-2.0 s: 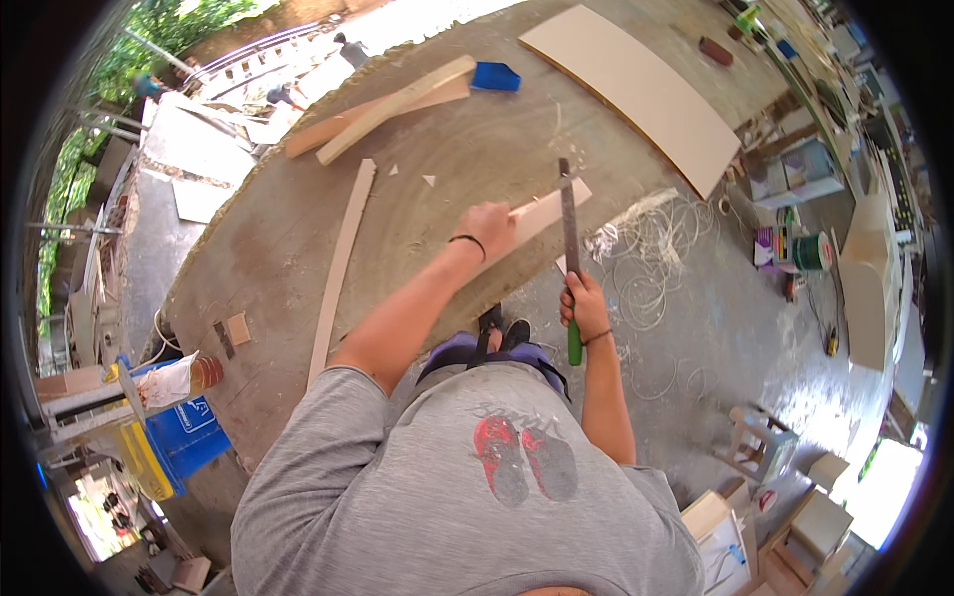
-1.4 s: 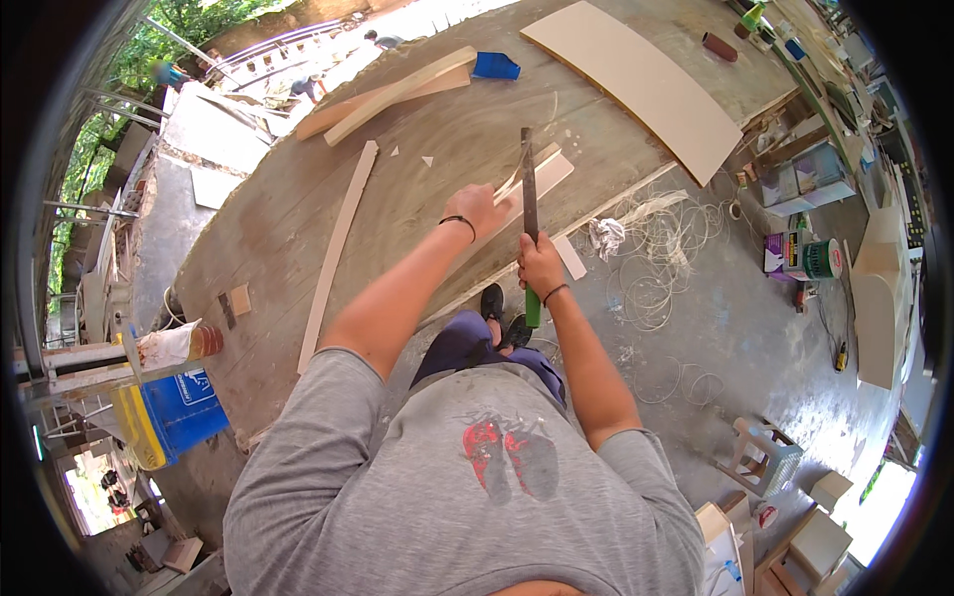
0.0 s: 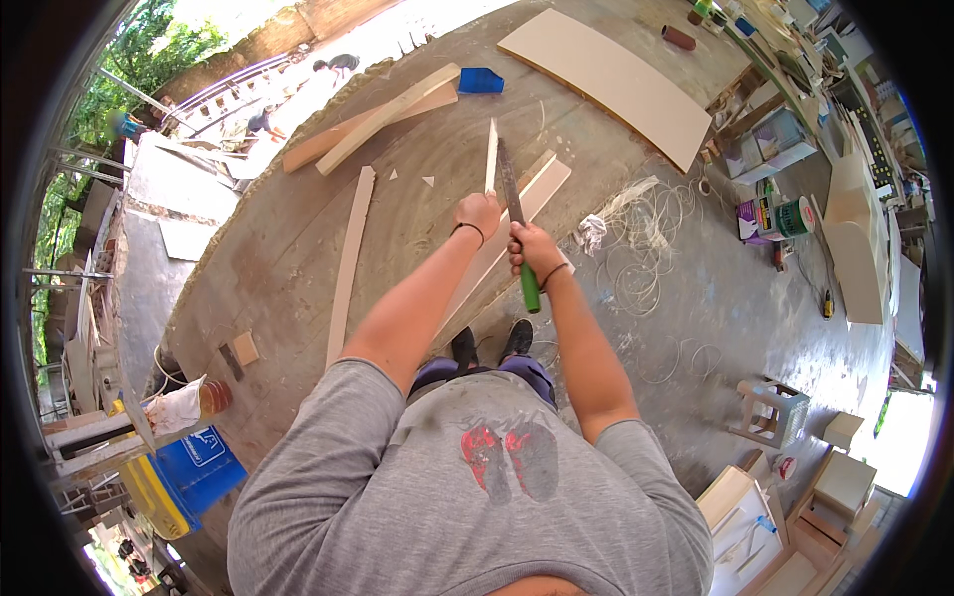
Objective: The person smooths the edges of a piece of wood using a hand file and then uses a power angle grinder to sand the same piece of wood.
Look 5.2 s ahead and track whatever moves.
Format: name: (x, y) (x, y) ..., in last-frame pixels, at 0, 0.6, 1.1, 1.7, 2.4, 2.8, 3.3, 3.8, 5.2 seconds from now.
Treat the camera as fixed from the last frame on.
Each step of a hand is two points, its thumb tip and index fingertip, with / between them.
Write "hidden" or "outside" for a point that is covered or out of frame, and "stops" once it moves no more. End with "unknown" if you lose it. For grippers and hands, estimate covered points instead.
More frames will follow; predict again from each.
metal hand file with green handle: (517, 221) (529, 257) (508, 282) (485, 274) (511, 270) (521, 267) (532, 260) (540, 266) (440, 390)
long dark-backed laminate strip: (490, 182) (501, 186) (498, 209) (491, 204) (490, 239) (499, 227) (508, 203) (500, 230) (474, 227)
left hand: (493, 189)/(486, 209) (509, 193)/(492, 217) (518, 250)/(481, 239) (500, 230)/(482, 229) (488, 250)/(472, 259) (489, 248)/(480, 262) (515, 234)/(500, 247) (498, 224)/(491, 236) (473, 269)/(469, 265)
right hand: (511, 224)/(512, 234) (526, 271)/(526, 282) (500, 299)/(501, 309) (473, 280)/(476, 289) (507, 278)/(505, 289) (521, 278)/(522, 287) (528, 280)/(537, 280) (529, 281)/(532, 290) (441, 326)/(445, 324)

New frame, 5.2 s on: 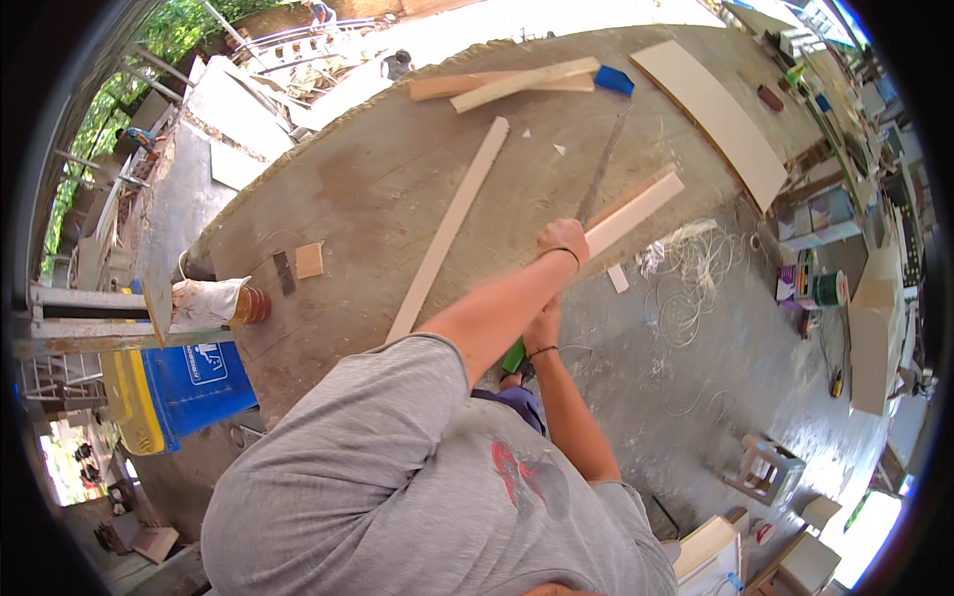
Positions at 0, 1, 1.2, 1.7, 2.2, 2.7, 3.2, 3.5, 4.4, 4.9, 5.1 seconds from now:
metal hand file with green handle: (514, 355) (558, 333) (551, 337) (564, 344) (553, 318) (528, 316) (535, 330) (514, 343) (502, 346) (473, 343) (480, 330)
long dark-backed laminate strip: (586, 206) (569, 248) (561, 254) (562, 251) (578, 227) (569, 224) (540, 262) (554, 227) (535, 239) (512, 257) (509, 253)
left hand: (577, 243)/(571, 240) (557, 273)/(548, 272) (574, 294)/(540, 273) (571, 305)/(539, 274) (572, 299)/(545, 275) (550, 270)/(545, 266) (536, 290)/(519, 281) (538, 314)/(510, 290) (512, 333)/(488, 308) (497, 313)/(486, 301) (496, 303)/(485, 300)
right hand: (534, 289)/(536, 290) (553, 346)/(545, 358) (538, 353)/(532, 364) (555, 361)/(553, 373) (538, 331)/(538, 341) (519, 306)/(518, 315) (528, 343)/(521, 356) (499, 358)/(497, 368) (488, 354)/(486, 364) (468, 339)/(465, 347) (469, 336)/(465, 344)

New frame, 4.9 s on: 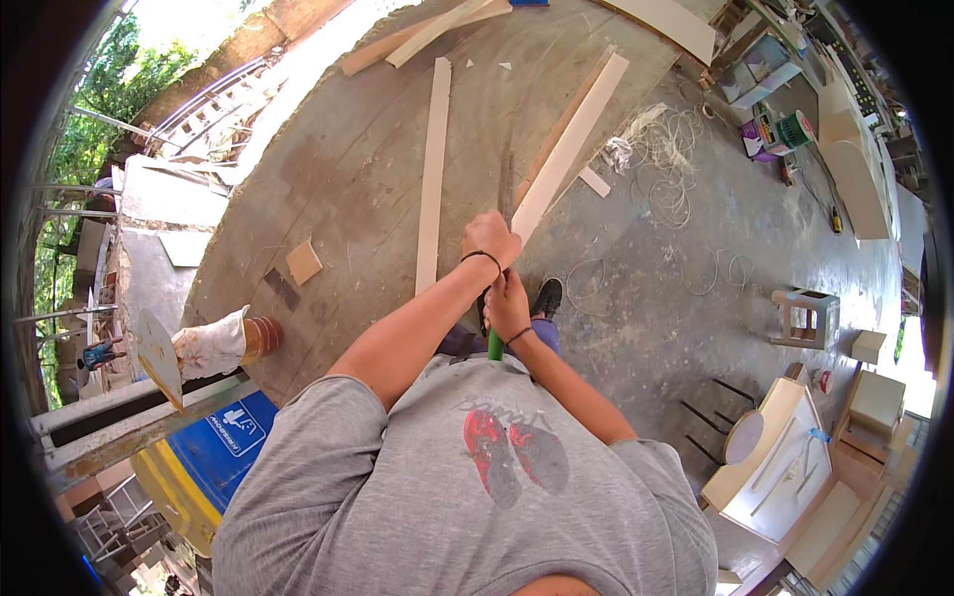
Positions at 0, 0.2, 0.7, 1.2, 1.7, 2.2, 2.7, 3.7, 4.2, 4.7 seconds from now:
metal hand file with green handle: (499, 274) (502, 258) (551, 232) (619, 228) (583, 215) (533, 205) (547, 210) (522, 211) (506, 208) (512, 217)
long dark-backed laminate strip: (507, 171) (502, 169) (390, 108) (346, 156) stops
left hand: (512, 235)/(495, 228) (507, 225)/(494, 229) (404, 196)/(388, 202) (513, 248)/(489, 226) (484, 231)/(472, 221) (482, 236)/(469, 224) (491, 235)/(478, 224) stops
right hand: (494, 272)/(493, 282) (493, 268)/(492, 279) (536, 264)/(541, 270) (607, 257)/(603, 262) (596, 243)/(591, 261) (539, 227)/(539, 243) (554, 236)/(556, 251) (531, 236)/(534, 254) (517, 233)/(517, 252) (519, 245)/(518, 262)

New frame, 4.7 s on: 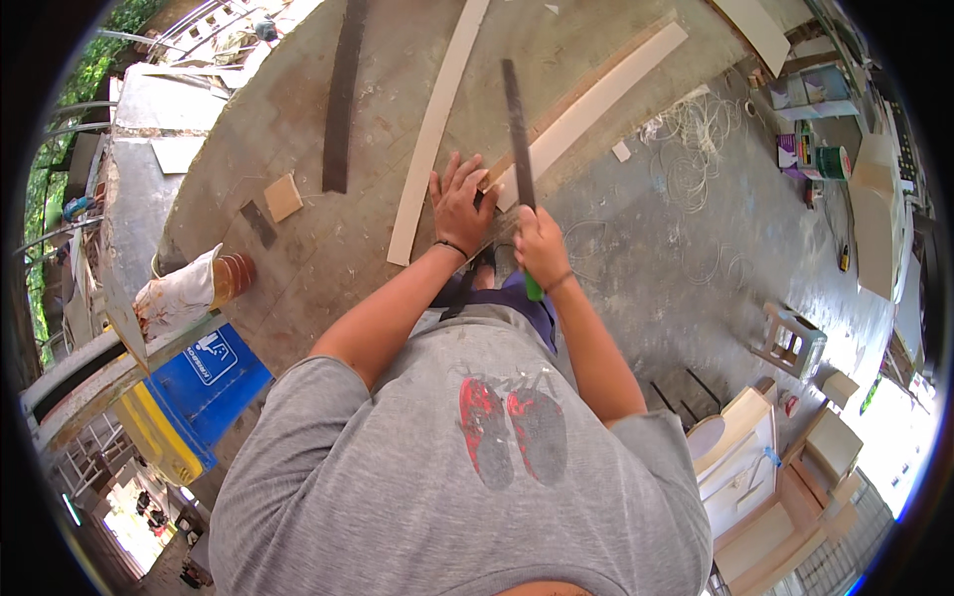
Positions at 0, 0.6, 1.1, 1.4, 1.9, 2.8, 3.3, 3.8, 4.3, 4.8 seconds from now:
metal hand file with green handle: (523, 177) (533, 195) (505, 177) (500, 181) (509, 195) (508, 193) (485, 181) (502, 188) (550, 206) (569, 119)
long wooden piece with pale laminate face: (581, 109) (581, 108) (576, 110) (573, 111) (573, 111) (576, 109) (575, 106) (579, 106) (584, 107) (596, 95)
right hand: (525, 211)/(519, 228) (522, 223)/(517, 241) (503, 211)/(500, 230) (499, 213)/(495, 230) (503, 227)/(500, 245) (503, 226)/(502, 243) (492, 215)/(490, 230) (499, 233)/(500, 234) (588, 249)/(579, 215) (612, 150)/(595, 123)

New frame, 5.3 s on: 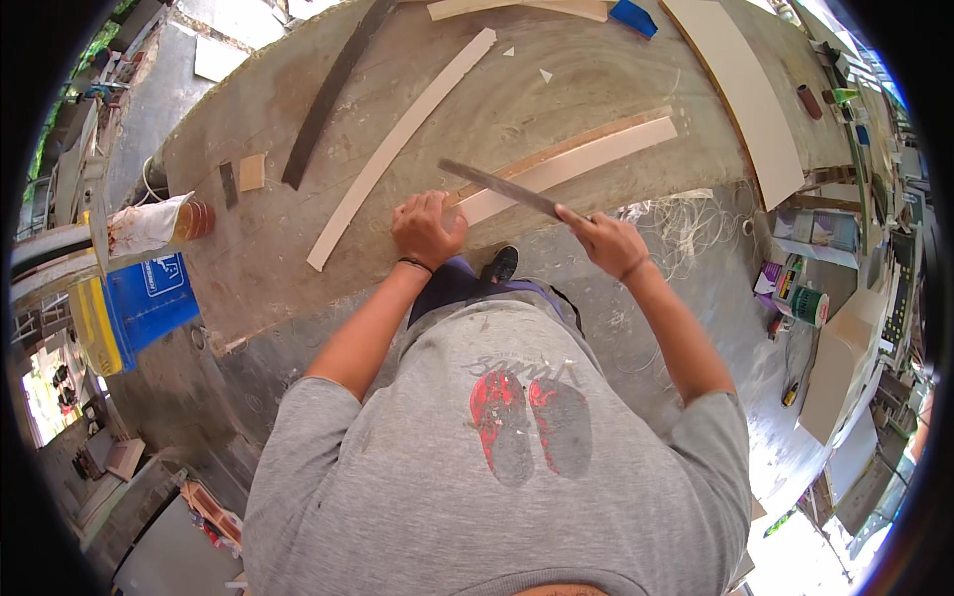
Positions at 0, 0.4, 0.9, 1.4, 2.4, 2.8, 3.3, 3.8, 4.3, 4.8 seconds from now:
metal hand file with green handle: (537, 201) (550, 224) (555, 214) (545, 201) (532, 191) (530, 190) (547, 194) (623, 146) (631, 179) (566, 155)
long wooden piece with pale laminate face: (555, 168) (556, 168) (559, 168) (554, 168) (534, 172) (534, 173) (535, 174) (543, 168) (539, 176) (539, 179)
left hand: (458, 211)/(447, 196) (460, 211)/(447, 201) (461, 215)/(449, 201) (450, 203)/(437, 201) (418, 182)/(419, 201) (417, 186)/(419, 201) (417, 185)/(418, 200) (504, 178)/(490, 162) (502, 160)/(492, 161) (484, 154)/(480, 166)
right hand: (578, 229)/(559, 205) (592, 250)/(573, 228) (602, 244)/(582, 222) (592, 232)/(572, 209) (583, 214)/(559, 194) (582, 213)/(558, 194) (592, 212)/(570, 192) (645, 194)/(638, 169) (661, 231)/(657, 204) (603, 188)/(587, 164)

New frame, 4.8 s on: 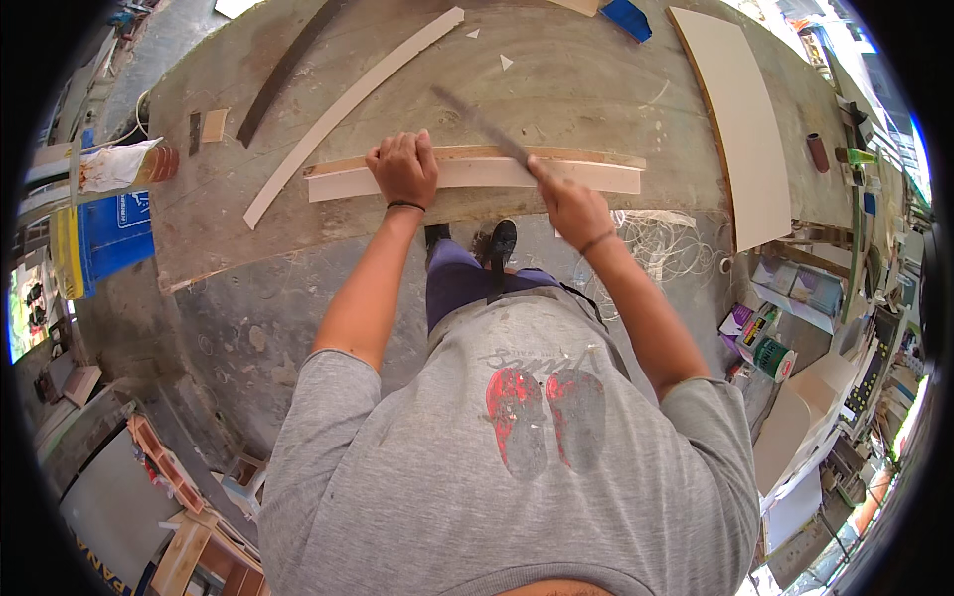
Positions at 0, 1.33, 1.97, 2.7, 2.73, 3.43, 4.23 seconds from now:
metal hand file with green handle: (510, 148) (477, 171) (500, 191) (633, 233) (633, 234) (610, 220) (591, 201)
long wooden piece with pale laminate face: (477, 168) (472, 170) (470, 172) (481, 169) (481, 169) (487, 166) (497, 171)
left hand: (423, 135)/(419, 147) (375, 134)/(373, 149) (379, 133)/(377, 148) (551, 169)/(566, 145) (564, 172)/(583, 150) (556, 169)/(544, 154) (572, 167)/(549, 157)
right hand: (544, 190)/(531, 161) (516, 216)/(499, 185) (540, 229)/(526, 200) (614, 260)/(608, 264) (617, 260)/(611, 265) (602, 244)/(595, 252) (579, 221)/(574, 230)

